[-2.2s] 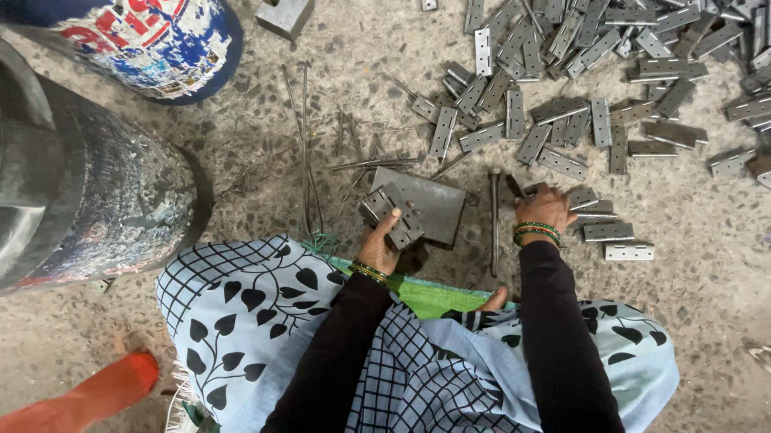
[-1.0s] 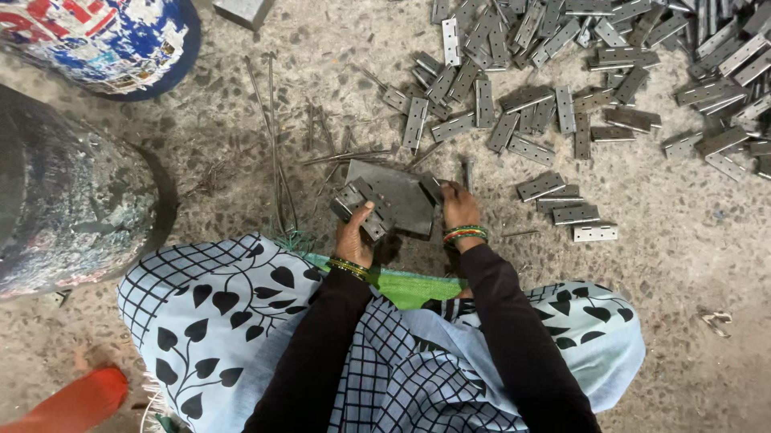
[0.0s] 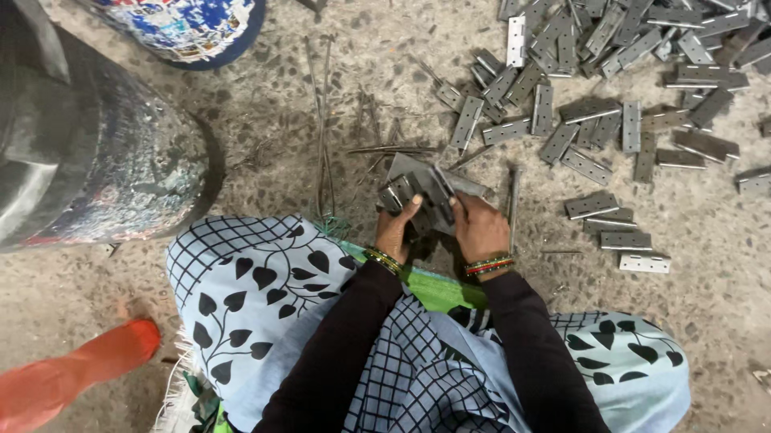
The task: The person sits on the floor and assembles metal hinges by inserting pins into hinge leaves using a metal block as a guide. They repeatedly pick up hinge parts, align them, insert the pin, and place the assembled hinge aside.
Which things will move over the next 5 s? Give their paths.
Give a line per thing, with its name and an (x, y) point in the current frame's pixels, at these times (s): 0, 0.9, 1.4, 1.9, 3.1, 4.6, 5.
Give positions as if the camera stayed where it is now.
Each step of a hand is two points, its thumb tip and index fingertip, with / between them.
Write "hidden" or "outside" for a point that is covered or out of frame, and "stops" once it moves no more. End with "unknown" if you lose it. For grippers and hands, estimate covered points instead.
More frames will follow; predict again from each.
long steel bolt: (513, 207) (513, 207) (496, 189) (418, 230) (441, 217) (527, 236) (527, 236)
stack of metal hinges: (401, 196) (422, 195) (449, 207) (443, 212) (445, 204) hidden hidden
stack of metal hinges: hidden hidden hidden (494, 173) (494, 173) (525, 173) (492, 204)
left hand: (419, 201)/(411, 194) (444, 207)/(429, 188) (464, 221)/(457, 189) (457, 226)/(451, 187) (462, 223)/(455, 189) (176, 163)/(75, 107) (430, 227)/(446, 218)
right hand: (457, 206)/(459, 200) (486, 209)/(498, 204) (514, 207)/(516, 205) (468, 243)/(462, 213) (473, 239)/(475, 216) (532, 191)/(543, 171) (492, 198)/(502, 184)

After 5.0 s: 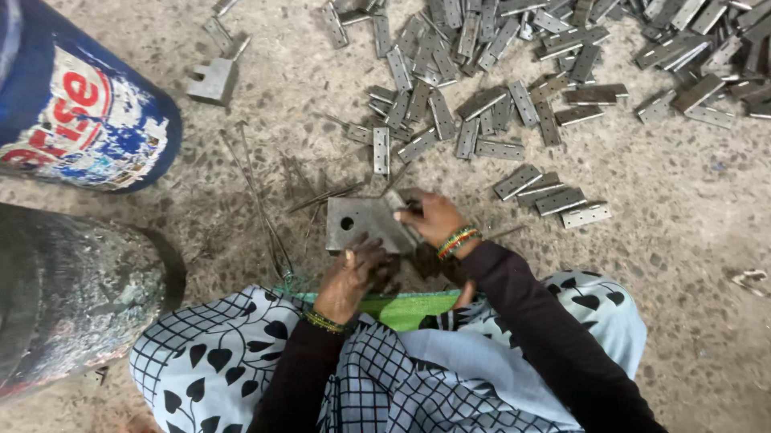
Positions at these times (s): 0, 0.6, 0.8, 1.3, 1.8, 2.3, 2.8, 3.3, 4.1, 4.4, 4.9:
stack of metal hinges: (402, 214) (342, 263) (341, 256) (340, 261) (338, 259) (349, 261) (342, 259) (345, 256) (346, 262) (345, 258) (353, 256)
metal hinge: (518, 182) (506, 177) (471, 171) (388, 212) (361, 242) (372, 240) hidden hidden hidden hidden hidden
metal hinge: (560, 201) (560, 201) (560, 201) (560, 201) (560, 201) (560, 201) (559, 202) (557, 203) (399, 215) (397, 216) hidden
left hand: (346, 253)/(364, 240) (318, 245)/(348, 236) (318, 243)/(343, 234) (350, 245)/(352, 237) (356, 249)/(353, 243) (340, 245)/(353, 243) (348, 252)/(354, 247) (348, 250)/(355, 239) (357, 248)/(364, 246) stops
right hand: (399, 209)/(408, 194) (513, 189)/(514, 166) (476, 179)/(483, 164) (400, 226)/(387, 203) (369, 250)/(374, 236) (372, 240)/(379, 234) (522, 202)/(516, 188) (559, 214)/(565, 190) (402, 223)/(394, 191) (404, 228)/(407, 210) (441, 196)/(446, 187)

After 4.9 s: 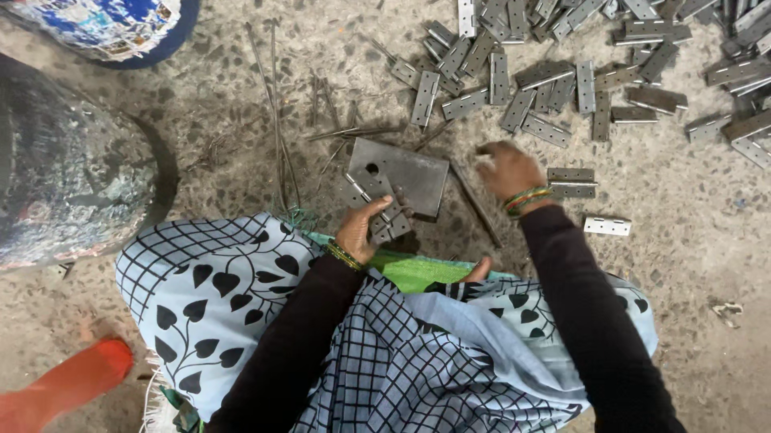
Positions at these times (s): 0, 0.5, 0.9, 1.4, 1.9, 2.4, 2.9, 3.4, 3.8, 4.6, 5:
long steel bolt: (475, 202) (475, 202) (475, 202) (475, 202) (475, 202) (475, 202) (475, 202) (475, 202) (475, 202) (470, 121) (415, 182)
stack of metal hinges: (379, 208) (373, 202) (371, 203) (364, 201) (372, 201) (370, 200) (368, 198) (365, 197) (371, 193) (408, 178) (412, 173)
metal hinge: (571, 183) (565, 183) (546, 206) (424, 189) hidden hidden hidden hidden hidden hidden hidden
shiny metal hinge: (607, 226) (607, 226) (607, 226) (607, 226) (596, 237) (455, 124) (406, 188) (392, 194) hidden hidden hidden
left hand: (383, 199)/(390, 194) (388, 203)/(392, 194) (383, 201)/(387, 192) (378, 192)/(379, 188) (384, 197)/(386, 182) (379, 193)/(384, 185) (388, 194)/(382, 186) (387, 193)/(381, 187) (382, 189)/(387, 185) (422, 191)/(415, 161) (423, 190)/(415, 158)
right hand: (479, 166)/(484, 156) (572, 194)/(584, 168) (546, 201)/(564, 192) (442, 200)/(440, 182) (606, 201)/(622, 201) (476, 145)/(471, 139) (428, 189)/(421, 191) (412, 191)/(419, 200) (394, 212)/(401, 188) (487, 173)/(494, 136) (437, 209)/(424, 179)

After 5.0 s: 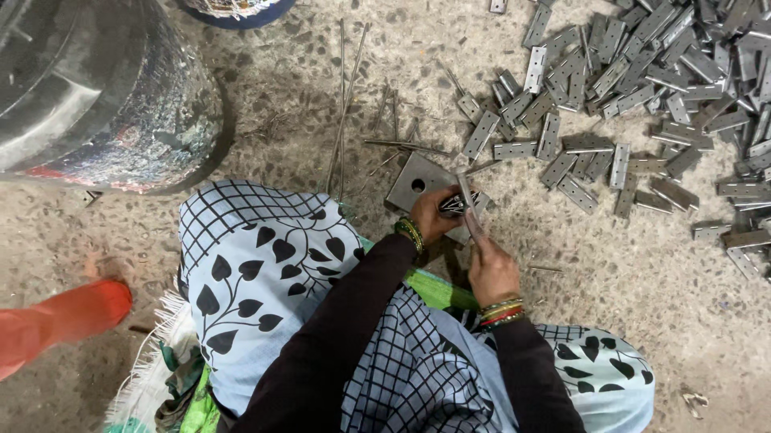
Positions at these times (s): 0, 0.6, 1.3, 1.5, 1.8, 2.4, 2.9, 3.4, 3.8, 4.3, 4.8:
long steel bolt: (470, 210) (522, 249) (522, 239) stops
stack of metal hinges: (457, 202) (254, 86) hidden hidden hidden hidden hidden hidden hidden hidden hidden
stack of metal hinges: (578, 194) (578, 194) (580, 210) (564, 206) (534, 198) (495, 185) (431, 192) (432, 180) (429, 190) (427, 187) (424, 194)
metal hinge: (479, 135) (479, 135) (479, 135) (479, 135) (479, 135) (479, 135) (479, 135) (484, 142) (481, 216) (454, 210) (456, 198)
left hand: (463, 220)/(463, 189) (308, 135)/(268, 73) (68, 108)/(22, 85) (151, 94)/(85, 51) (422, 214)/(424, 178) (439, 195)/(435, 188) (433, 178)/(433, 186) (431, 168)/(440, 173) (445, 184)/(442, 184) (450, 202)/(440, 200) (437, 186)/(427, 192)
right hand: (478, 240)/(477, 210) (522, 242)/(530, 234) (576, 225)/(593, 214) (560, 210)/(571, 209) (549, 193)/(535, 192) (496, 208)/(492, 205) (473, 181)/(475, 182) (475, 139)/(497, 131) (497, 207)/(490, 218) (466, 214)/(462, 213) (471, 201)/(468, 199)

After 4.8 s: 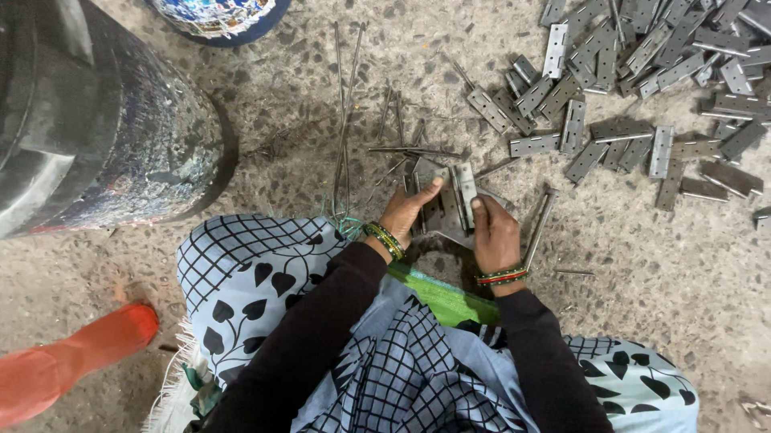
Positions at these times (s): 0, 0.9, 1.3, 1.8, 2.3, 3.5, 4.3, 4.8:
metal hinge: (534, 144) (518, 187) (481, 208) (464, 203) (462, 193) hidden hidden hidden
metal hinge: (572, 126) (572, 126) (572, 126) (572, 126) (572, 126) (518, 184) (464, 215) (460, 204)
left hand: (437, 189)/(430, 192) (432, 192)/(433, 188) (436, 193)/(416, 192) (445, 198)/(434, 189) (441, 189)/(426, 189) (445, 191)/(434, 195) (451, 203)/(437, 198) (449, 196)/(410, 187)
right hand: (474, 205)/(473, 201) (530, 184)/(531, 179) (491, 205)/(485, 208) (472, 214)/(477, 211) (477, 199)/(470, 198) (520, 201)/(519, 189) (478, 223)/(480, 220) (475, 218)/(475, 210)

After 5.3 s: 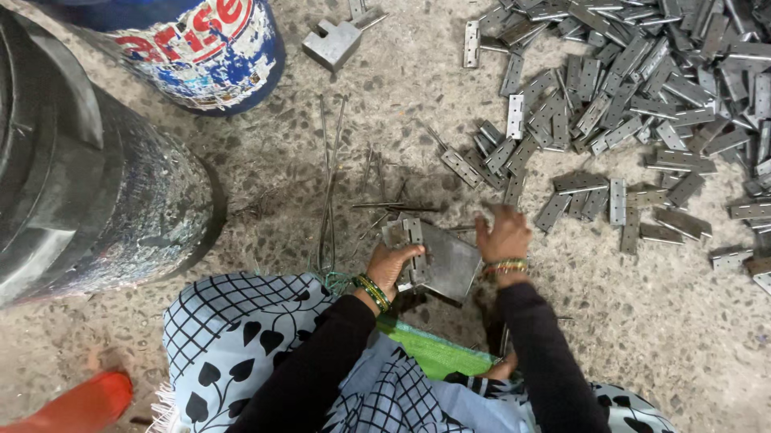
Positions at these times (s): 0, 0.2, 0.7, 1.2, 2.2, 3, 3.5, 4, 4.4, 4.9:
long steel bolt: (504, 337) (504, 337) (504, 337) (504, 337) (504, 337) (504, 337) (504, 337) (504, 337) (504, 337) (509, 299)
stack of metal hinges: (407, 250) (408, 246) (403, 242) (403, 252) (406, 253) (404, 249) (405, 249) (409, 247) (414, 247) (444, 257)
metal hinge: (513, 191) (514, 185) (503, 220) (456, 248) hidden hidden hidden hidden hidden hidden
metal hinge: (551, 212) (551, 212) (551, 212) (551, 212) (553, 226) (458, 245) (435, 249) (441, 246) hidden hidden
left hand: (423, 248)/(418, 247) (420, 248)/(420, 247) (423, 247)/(415, 239) (425, 251)/(411, 242) (427, 248)/(423, 247) (427, 248)/(418, 246) (433, 251)/(419, 242) (420, 246)/(409, 236) (429, 244)/(421, 237) (458, 271)/(455, 245)
right hand: (477, 217)/(487, 206) (502, 197)/(529, 186) (504, 246)/(500, 238) (470, 258)/(470, 253) (538, 230)/(562, 226) (461, 262)/(464, 257) (446, 271)/(447, 259) (458, 259)/(452, 253) (436, 284)/(430, 261) (508, 299)/(526, 301)

